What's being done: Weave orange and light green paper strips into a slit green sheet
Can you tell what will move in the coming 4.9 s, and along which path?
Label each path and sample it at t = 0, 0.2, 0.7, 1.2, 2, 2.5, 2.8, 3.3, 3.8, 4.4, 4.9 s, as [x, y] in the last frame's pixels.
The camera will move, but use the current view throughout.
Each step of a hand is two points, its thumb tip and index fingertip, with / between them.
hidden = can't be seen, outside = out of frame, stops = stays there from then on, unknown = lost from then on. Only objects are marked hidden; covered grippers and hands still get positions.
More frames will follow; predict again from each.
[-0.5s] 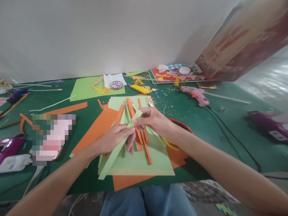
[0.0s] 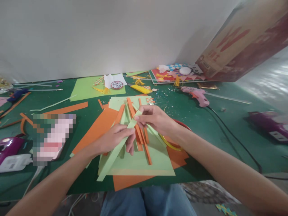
light green paper strip: [120, 144] [121, 144] [116, 148] [115, 148] [115, 148] [117, 146] [120, 142] [120, 144] [121, 142] [137, 155] [139, 153]
left hand: [135, 129]/[130, 145] [135, 130]/[132, 145] [134, 126]/[132, 141] [133, 127]/[131, 141] [134, 128]/[130, 143] [134, 130]/[133, 144] [133, 128]/[135, 141] [133, 130]/[134, 143] [134, 125]/[135, 139] [132, 120]/[127, 134] [130, 121]/[122, 133]
right hand: [133, 119]/[144, 121] [134, 120]/[144, 121] [136, 112]/[147, 117] [131, 128]/[136, 127] [143, 117]/[145, 117] [134, 118]/[140, 121] [133, 123]/[137, 123] [138, 123]/[138, 126] [140, 108]/[143, 112] [131, 117]/[136, 121] [132, 125]/[135, 126]

